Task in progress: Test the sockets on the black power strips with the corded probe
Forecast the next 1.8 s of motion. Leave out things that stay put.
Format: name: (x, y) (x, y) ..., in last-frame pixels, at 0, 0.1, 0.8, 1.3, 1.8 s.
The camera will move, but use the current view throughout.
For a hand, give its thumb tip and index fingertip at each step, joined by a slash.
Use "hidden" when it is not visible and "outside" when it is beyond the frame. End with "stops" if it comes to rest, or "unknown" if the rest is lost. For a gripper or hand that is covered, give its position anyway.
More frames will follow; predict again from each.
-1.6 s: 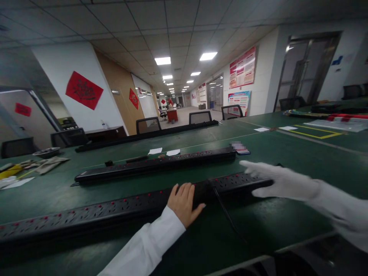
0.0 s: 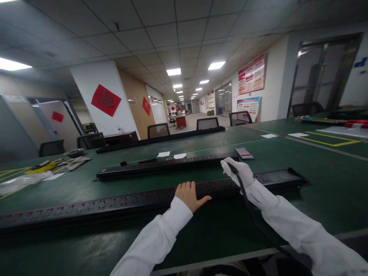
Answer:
black corded plug probe: (232, 169) (226, 172) (212, 187) stops
right hand: (223, 164)/(222, 166) (217, 169)/(217, 172) (205, 184)/(210, 182) stops

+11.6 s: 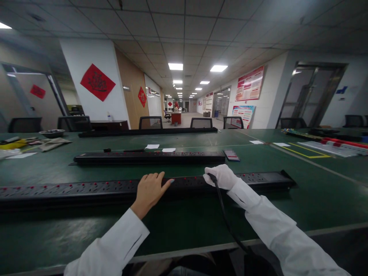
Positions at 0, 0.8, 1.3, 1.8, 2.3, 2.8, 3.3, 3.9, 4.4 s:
black corded plug probe: (213, 178) (223, 175) (212, 174) (211, 180) (211, 179) (211, 179) (211, 177) (212, 177) (220, 171)
left hand: (171, 178)/(164, 174) (174, 174)/(166, 181) (187, 174)/(184, 176) (184, 174)/(181, 180) stops
right hand: (208, 174)/(210, 176) (216, 171)/(219, 176) (206, 172)/(209, 176) (206, 176)/(208, 178) (206, 175)/(208, 177) (206, 175)/(208, 177) (206, 175)/(208, 177) (205, 173)/(207, 176) (212, 166)/(210, 170)

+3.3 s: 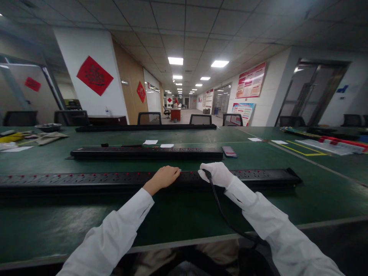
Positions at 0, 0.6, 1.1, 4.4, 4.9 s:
black corded plug probe: (208, 174) (209, 173) (217, 168) (196, 175) (197, 171)
right hand: (203, 172)/(204, 174) (202, 170)/(204, 173) (208, 163)/(207, 166) (191, 171)/(194, 172) (192, 168)/(195, 172)

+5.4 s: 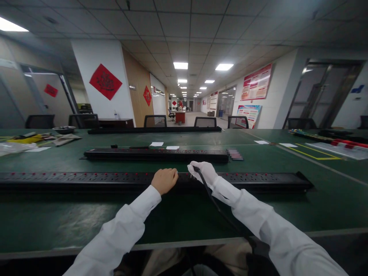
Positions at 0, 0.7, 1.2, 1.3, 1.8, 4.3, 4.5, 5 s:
black corded plug probe: (197, 169) (191, 176) (192, 176) (192, 177) (209, 177) hidden (201, 169) (197, 171)
left hand: (178, 172)/(175, 176) (175, 172)/(176, 175) (176, 171)/(173, 175) (177, 170)/(172, 176) (191, 169)/(186, 176) (187, 173)/(186, 175) stops
right hand: (190, 166)/(192, 171) (186, 172)/(190, 173) (186, 172)/(191, 173) (187, 172)/(191, 173) (203, 171)/(206, 173) unknown

